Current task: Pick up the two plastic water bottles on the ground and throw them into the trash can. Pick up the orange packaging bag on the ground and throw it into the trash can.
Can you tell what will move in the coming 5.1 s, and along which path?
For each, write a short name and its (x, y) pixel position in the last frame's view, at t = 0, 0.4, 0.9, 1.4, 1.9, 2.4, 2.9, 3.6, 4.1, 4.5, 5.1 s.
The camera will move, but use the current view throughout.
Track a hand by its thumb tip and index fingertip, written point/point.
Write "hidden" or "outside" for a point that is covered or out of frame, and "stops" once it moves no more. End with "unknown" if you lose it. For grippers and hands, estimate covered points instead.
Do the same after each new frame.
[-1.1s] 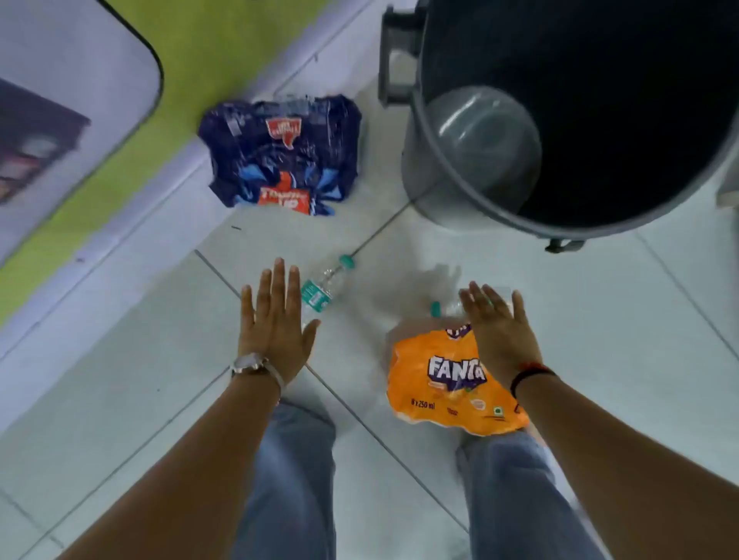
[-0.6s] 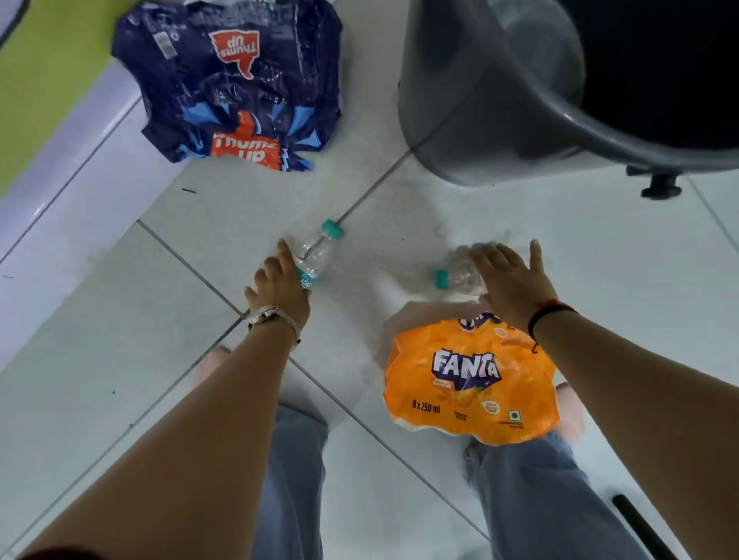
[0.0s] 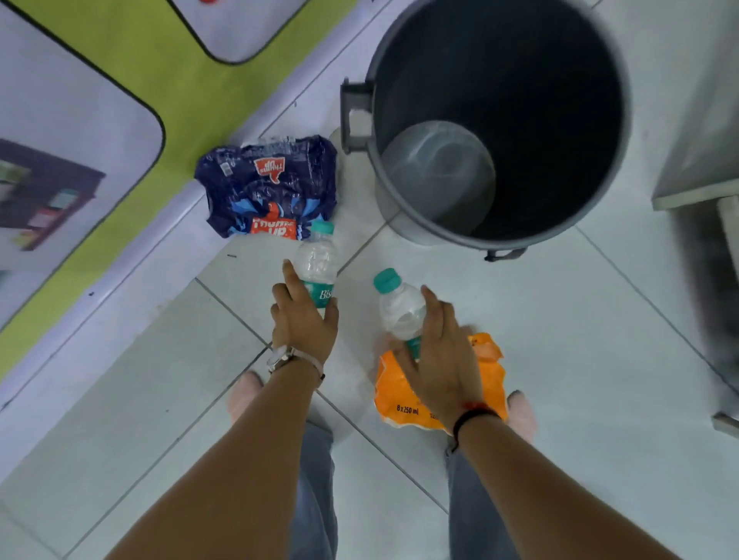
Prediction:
clear water bottle with teal cap: (316, 268) (318, 93) (432, 97) (424, 175) (424, 175) (424, 175) hidden hidden hidden hidden hidden
clear water bottle with teal cap: (403, 314) (515, 109) (457, 181) (457, 181) (457, 181) (457, 181) (457, 181) (457, 181) hidden hidden hidden
orange Fanta packaging bag: (439, 383) (439, 383) (439, 383) (439, 383) (441, 377) (351, 314) (265, 163) (253, 181) (261, 10) (515, 89) (445, 167)
dark blue Thums Up packaging bag: (269, 187) (269, 187) (269, 187) (269, 187) (269, 187) (269, 187) (269, 187) (278, 223) (355, 125) (499, 179) (441, 226)
left hand: (330, 292)/(282, 254) (372, 123)/(275, 55) (461, 127)/(401, 53) (393, 315)/(359, 279) (420, 432)/(420, 370) (314, 331)/(327, 315) (242, 205)/(253, 168) (241, 226)/(248, 189) (204, 134)/(239, 36) (433, 137)/(493, 96) (445, 184)/(425, 152)
right hand: (382, 333)/(416, 282) (513, 99)/(593, 46) (574, 164)/(612, 126) (480, 392)/(507, 350) (455, 419)/(455, 387) (375, 367)/(365, 345) (310, 204)/(298, 168) (308, 187)/(302, 180) (374, 55)/outside (513, 202)/(527, 109) (474, 203)/(483, 168)

